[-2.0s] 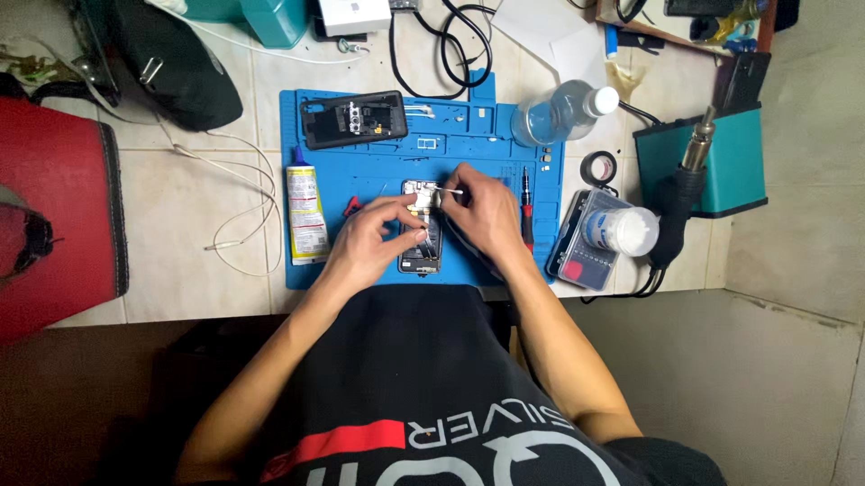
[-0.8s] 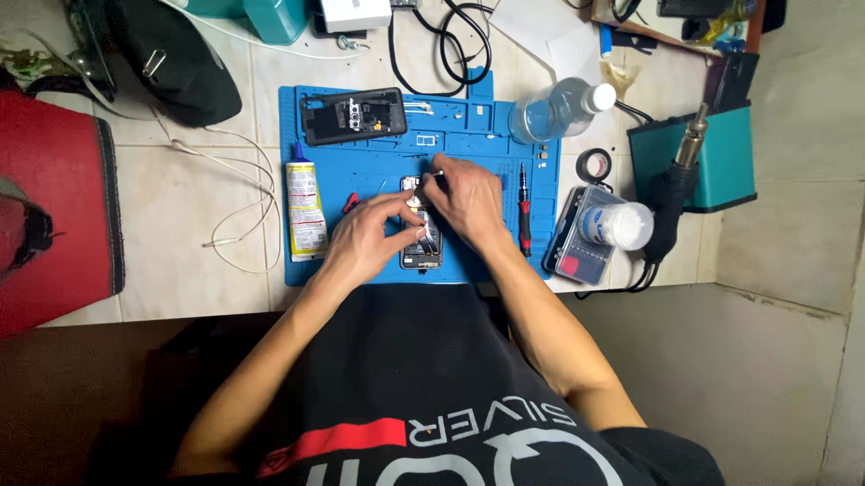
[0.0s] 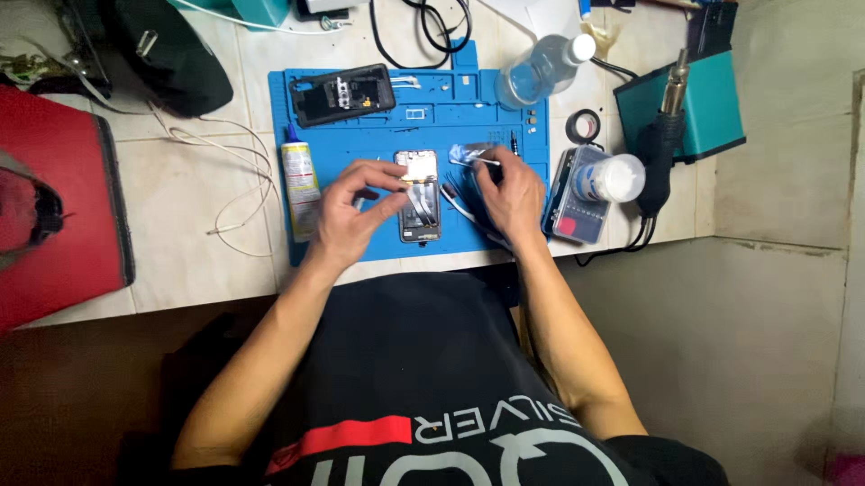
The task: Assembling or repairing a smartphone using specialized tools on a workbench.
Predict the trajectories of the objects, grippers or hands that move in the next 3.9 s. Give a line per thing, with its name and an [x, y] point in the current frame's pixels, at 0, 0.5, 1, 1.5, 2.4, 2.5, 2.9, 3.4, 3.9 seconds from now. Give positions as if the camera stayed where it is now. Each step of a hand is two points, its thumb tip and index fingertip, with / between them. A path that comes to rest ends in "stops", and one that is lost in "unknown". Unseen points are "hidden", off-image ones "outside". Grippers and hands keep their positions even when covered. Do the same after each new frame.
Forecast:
white cotton swab: [484, 159] [507, 167] [492, 146] [477, 125] [458, 133] [455, 128] [473, 128] stops
small black camera module: hidden [444, 191] [440, 204] [428, 205] [425, 175] [429, 164] [450, 157] [446, 162] [450, 155]
left hand: [411, 197]/[403, 191] [446, 197]/[439, 192] [442, 210]/[435, 204] [429, 211]/[423, 205] [426, 179]/[420, 174] [433, 168]/[427, 162] [452, 158]/[445, 148] [451, 169]/[448, 156] [455, 157]/[454, 144]
right hand: [476, 169]/[484, 167] [501, 169]/[504, 182] [477, 170]/[486, 164] [475, 135]/[468, 108] [461, 142]/[462, 125] [458, 145]/[463, 132] [473, 140]/[452, 155] [453, 161]/[446, 178] [453, 158]/[448, 159]

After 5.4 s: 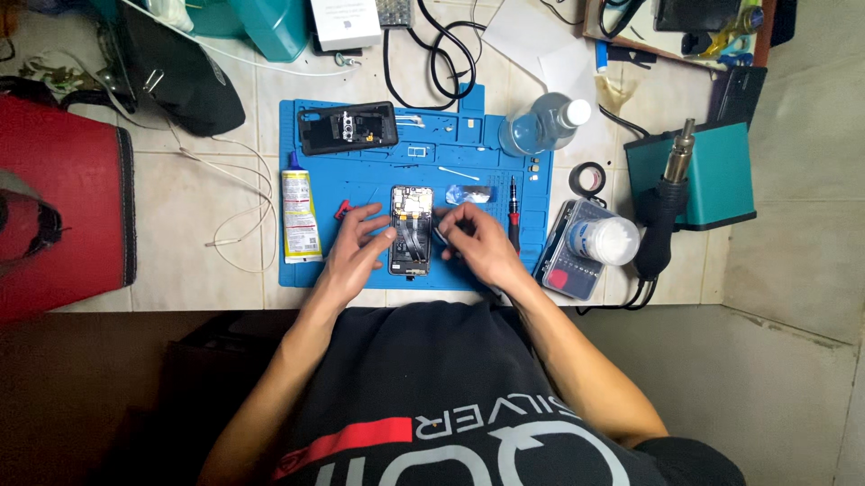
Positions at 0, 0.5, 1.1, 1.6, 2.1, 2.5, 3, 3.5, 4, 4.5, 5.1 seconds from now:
opened smartphone: [411, 229] [412, 231] [417, 234] [419, 236] [406, 224] [423, 241] [433, 261] [434, 264] [440, 270] stops
small black camera module: [439, 227] [437, 221] [441, 217] [449, 211] [468, 195] [484, 195] [459, 195] [452, 201] [455, 202] hidden hidden
left hand: [395, 230]/[378, 208] [397, 228]/[384, 210] [405, 221]/[399, 206] [412, 228]/[402, 201] [372, 193]/[407, 182] [378, 203]/[422, 178] [400, 232]/[424, 174] [404, 231]/[428, 178] [409, 237]/[436, 184] [412, 234]/[442, 185] [412, 232]/[436, 181]
right hand: [442, 229]/[441, 231] [441, 220]/[440, 222] [445, 218]/[445, 219] [450, 211]/[450, 211] [475, 190]/[466, 197] [495, 202]/[494, 200] [466, 196]/[477, 197] [456, 205]/[465, 203] [458, 212]/[466, 197] [495, 198]/[460, 199] [471, 209]/[479, 200]

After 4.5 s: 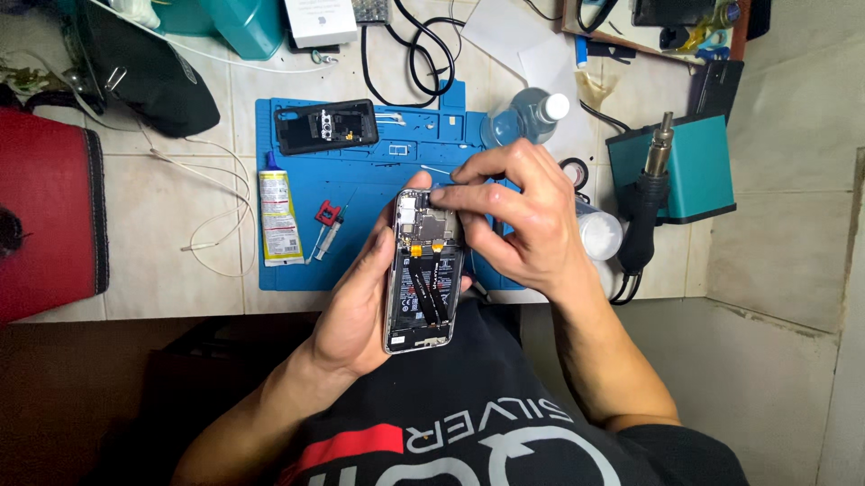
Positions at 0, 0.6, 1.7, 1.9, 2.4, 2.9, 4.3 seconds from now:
left hand: [388, 231]/[420, 181] [388, 229]/[414, 177] [396, 231]/[423, 182] [396, 230]/[425, 183] [393, 232]/[423, 184] [394, 235]/[424, 186] [405, 238]/[436, 193]
right hand: [472, 193]/[436, 194] [448, 204]/[456, 195] [445, 228]/[450, 192] [463, 209]/[451, 198] [452, 211]/[447, 200] [443, 220]/[444, 208] [464, 201]/[470, 193]

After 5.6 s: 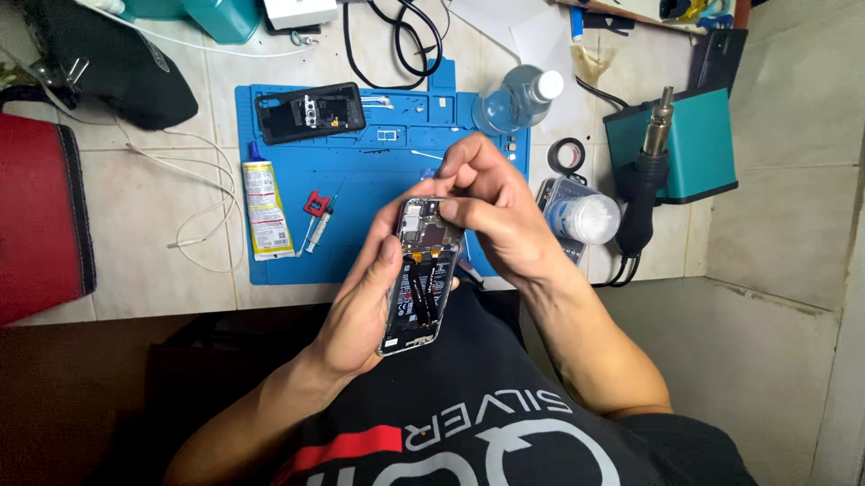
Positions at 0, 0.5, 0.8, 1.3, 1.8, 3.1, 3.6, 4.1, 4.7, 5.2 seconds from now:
opened smartphone: [422, 274] [420, 274] [420, 277] [418, 277] [415, 279] [410, 259] [410, 262] [412, 268] [411, 266] [416, 258]
left hand: [392, 240]/[425, 189] [381, 232]/[414, 182] [382, 236]/[419, 184] [384, 243]/[417, 186] [382, 239]/[411, 188] [328, 203]/[374, 158] [377, 203]/[378, 195] [371, 209]/[374, 202] [365, 210]/[378, 203] [381, 197]/[384, 186]
right hand: [439, 208]/[451, 180] [438, 203]/[451, 186] [454, 193]/[455, 184] [437, 199]/[456, 175] [439, 201]/[451, 178] [438, 233]/[402, 237] [429, 241]/[417, 252] [430, 241]/[424, 258] [435, 244]/[424, 254] [438, 232]/[433, 251]

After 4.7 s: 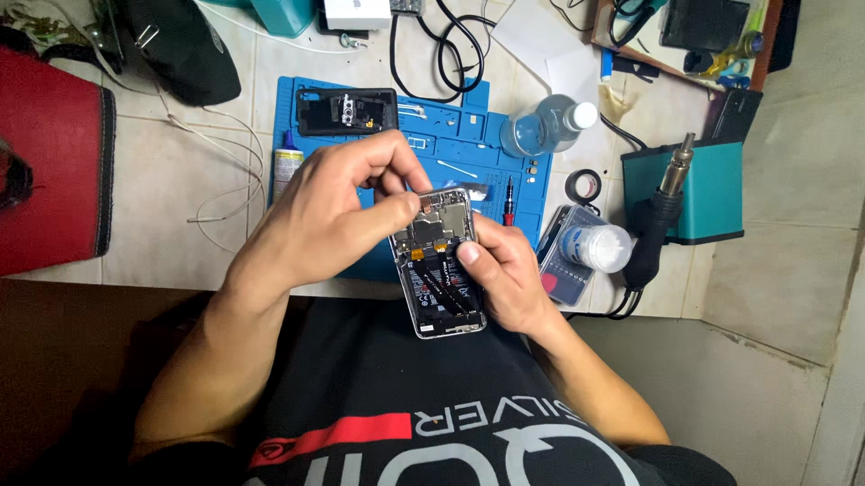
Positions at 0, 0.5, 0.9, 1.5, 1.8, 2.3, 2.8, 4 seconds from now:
opened smartphone: [438, 263] [444, 257] [438, 263] [441, 274] [435, 264] [409, 220] [397, 234] [389, 207]
left hand: [409, 201]/[420, 197] [424, 192]/[427, 183] [425, 202]/[420, 190] [419, 200]/[418, 201] [418, 188]/[422, 203] [361, 179]/[370, 187] [344, 216]/[351, 214] [329, 195]/[333, 192]
right hand: [467, 244]/[449, 255] [471, 233]/[458, 254] [467, 238]/[447, 254] [466, 242]/[437, 252] [451, 233]/[432, 257] [509, 189]/[487, 202] [473, 216]/[482, 214] [464, 275]/[478, 270]

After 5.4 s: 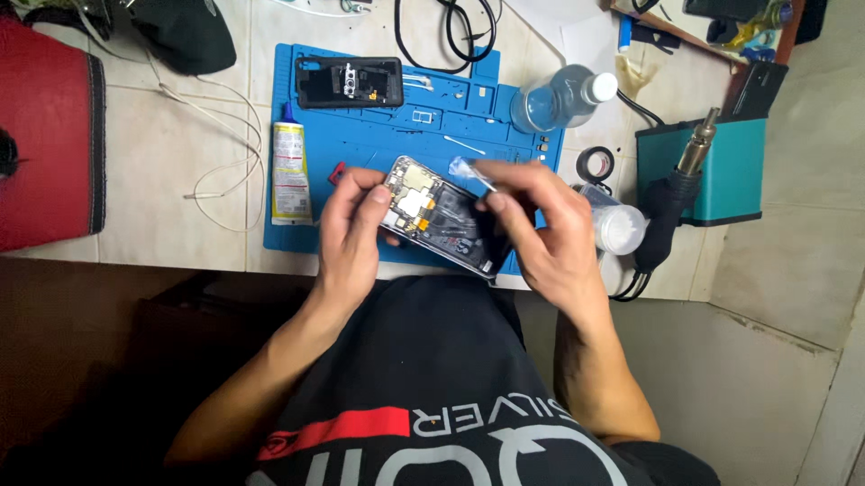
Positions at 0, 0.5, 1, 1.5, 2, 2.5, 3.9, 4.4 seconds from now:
opened smartphone: [441, 217] [391, 198] [343, 192] [393, 202] [348, 138] [346, 162] [408, 176] [454, 224]
white cotton swab: [482, 181] [514, 201] [444, 208] [540, 204] [446, 198] [446, 198] hidden hidden
small syringe with green tip: hidden hidden hidden hidden [340, 210] hidden [647, 120] [609, 115]
left hand: [382, 189]/[393, 188] [326, 178]/[329, 175] [266, 178]/[276, 172] [336, 187]/[340, 186] [272, 126]/[283, 122] [284, 119]/[293, 123] [319, 152]/[330, 153] [365, 184]/[379, 188]
right hand: [495, 194]/[487, 165] [542, 202]/[533, 183] [456, 220]/[458, 200] [550, 207]/[553, 192] [468, 253]/[468, 236] [370, 235]/[367, 220] [648, 119]/[711, 81] [617, 117]/[680, 54]

